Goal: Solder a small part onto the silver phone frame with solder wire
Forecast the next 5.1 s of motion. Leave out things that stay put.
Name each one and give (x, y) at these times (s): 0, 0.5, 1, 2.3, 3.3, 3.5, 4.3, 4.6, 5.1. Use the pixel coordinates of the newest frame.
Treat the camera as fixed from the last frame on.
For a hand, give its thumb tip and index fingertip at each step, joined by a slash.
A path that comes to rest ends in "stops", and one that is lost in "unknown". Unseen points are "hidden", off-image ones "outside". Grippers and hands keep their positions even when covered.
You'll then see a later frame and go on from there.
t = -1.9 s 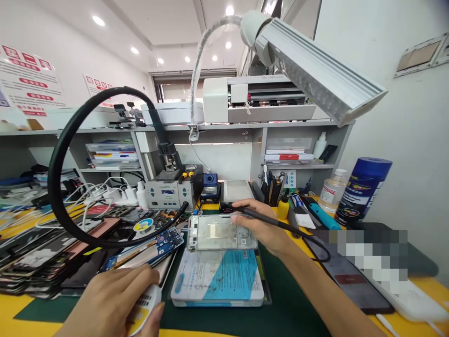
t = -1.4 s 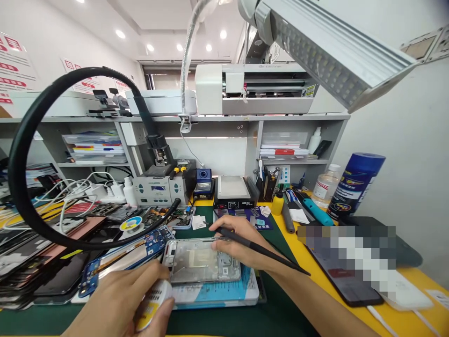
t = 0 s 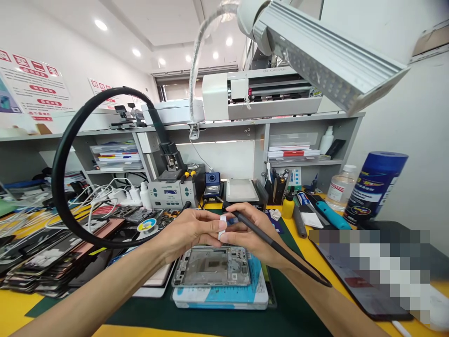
black soldering iron: (258, 232) (259, 229) (259, 226) (267, 210) (259, 217) (259, 218) (267, 197) (265, 199) (260, 204)
round tin of yellow flux: (224, 227) (226, 225) (227, 224) (238, 207) (233, 209) (232, 211) (209, 228) (205, 236) (204, 257)
round white tin lid: (221, 227) (223, 224) (223, 223) (211, 224) hidden hidden hidden (211, 226) (211, 226)
left hand: (228, 222)/(228, 224) (230, 218)/(231, 219) (228, 216)/(231, 216) (218, 226)/(217, 217) (238, 211)/(235, 208) (237, 212)/(233, 209) (210, 237)/(210, 220) (201, 246)/(206, 232) (201, 268)/(205, 251)
right hand: (219, 244)/(226, 212) (222, 240)/(229, 210) (223, 235)/(230, 208) (237, 212)/(244, 194) (233, 215)/(237, 199) (233, 220)/(236, 199) (259, 190)/(260, 192) (262, 189)/(259, 194) (257, 196)/(259, 202)

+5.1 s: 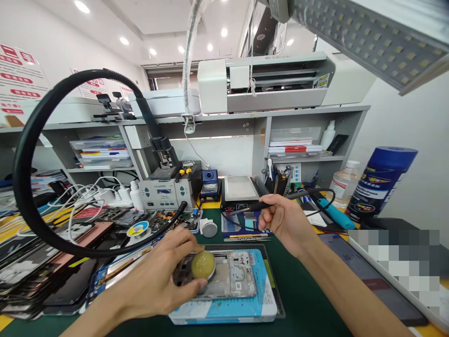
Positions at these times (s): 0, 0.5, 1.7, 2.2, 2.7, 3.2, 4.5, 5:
black soldering iron: (265, 205) (262, 205) (266, 204) (260, 205) (286, 197) (292, 196) (270, 201) (257, 203)
round tin of yellow flux: (203, 266) (188, 245) (214, 242) stops
metal tweezers: (241, 237) (241, 237) (241, 237) (241, 237) (241, 237) (259, 232) (182, 197) (187, 215)
left hand: (200, 278)/(203, 257) (188, 251)/(190, 239) (211, 207)/(212, 209) (220, 207)/(222, 205) unknown
right hand: (261, 196)/(263, 202) (261, 196)/(265, 201) (243, 203)/(248, 211) (240, 196)/(248, 209) (272, 187)/(274, 186) (275, 185)/(275, 184) (259, 194)/(264, 204) (245, 198)/(254, 210)

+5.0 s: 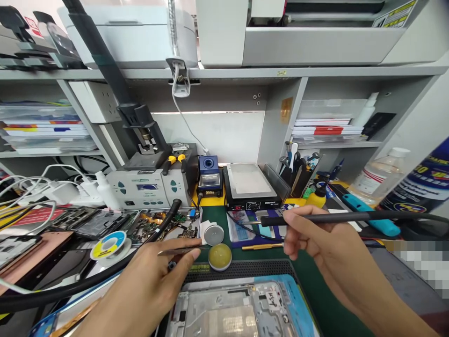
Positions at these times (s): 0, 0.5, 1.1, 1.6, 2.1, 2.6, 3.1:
black soldering iron: (302, 219) (306, 219) (310, 218) (306, 220) (325, 226) (336, 232) (341, 227)
round tin of yellow flux: (220, 256) (220, 256) (220, 256) (220, 256) (220, 256) (224, 252) (229, 234)
metal tweezers: (184, 250) (189, 255) (193, 256) (187, 250) (185, 231) (234, 243) (243, 223)
left hand: (201, 248)/(203, 253) (199, 255)/(202, 265) (206, 256)/(215, 254) (203, 252)/(204, 250) (192, 229)/(198, 230) (224, 257)/(218, 243) (233, 245)/(225, 234)
right hand: (283, 211)/(290, 225) (284, 206)/(293, 222) (287, 207)/(295, 222) (279, 210)/(274, 212) (290, 206)/(275, 204) (302, 207)/(281, 203) (308, 203)/(286, 198)

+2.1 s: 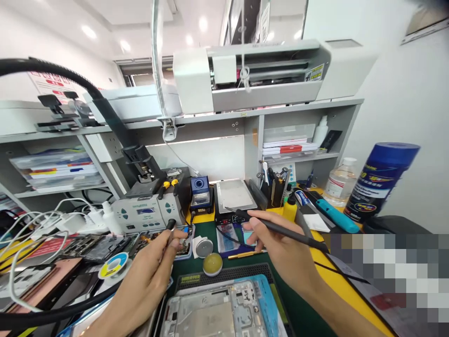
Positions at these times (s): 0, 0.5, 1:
black soldering iron: (275, 227) (283, 232) (285, 227)
round tin of yellow flux: (213, 265) (213, 262) (214, 244)
metal tweezers: (170, 240) (210, 246) (205, 228)
left hand: (181, 241)/(188, 243) (213, 266)/(208, 254) (216, 253)/(210, 244)

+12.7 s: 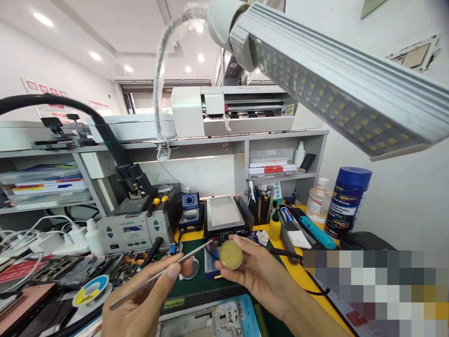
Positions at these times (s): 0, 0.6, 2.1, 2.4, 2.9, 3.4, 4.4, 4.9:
black soldering iron: (270, 250) (242, 251) (260, 253) (252, 263) (248, 269) (243, 280) stops
round tin of yellow flux: (231, 254) (224, 262) (204, 280) stops
metal tweezers: hidden (155, 266) (161, 304) (160, 300) (160, 298) (158, 286) (163, 281) (166, 283)
right hand: (229, 234)/(231, 241) (214, 239)/(221, 246) (254, 241)/(260, 254) (245, 251)/(254, 265) (239, 256)/(250, 271) (232, 271)/(239, 280) (229, 274)/(236, 281) (224, 277)/(231, 285)

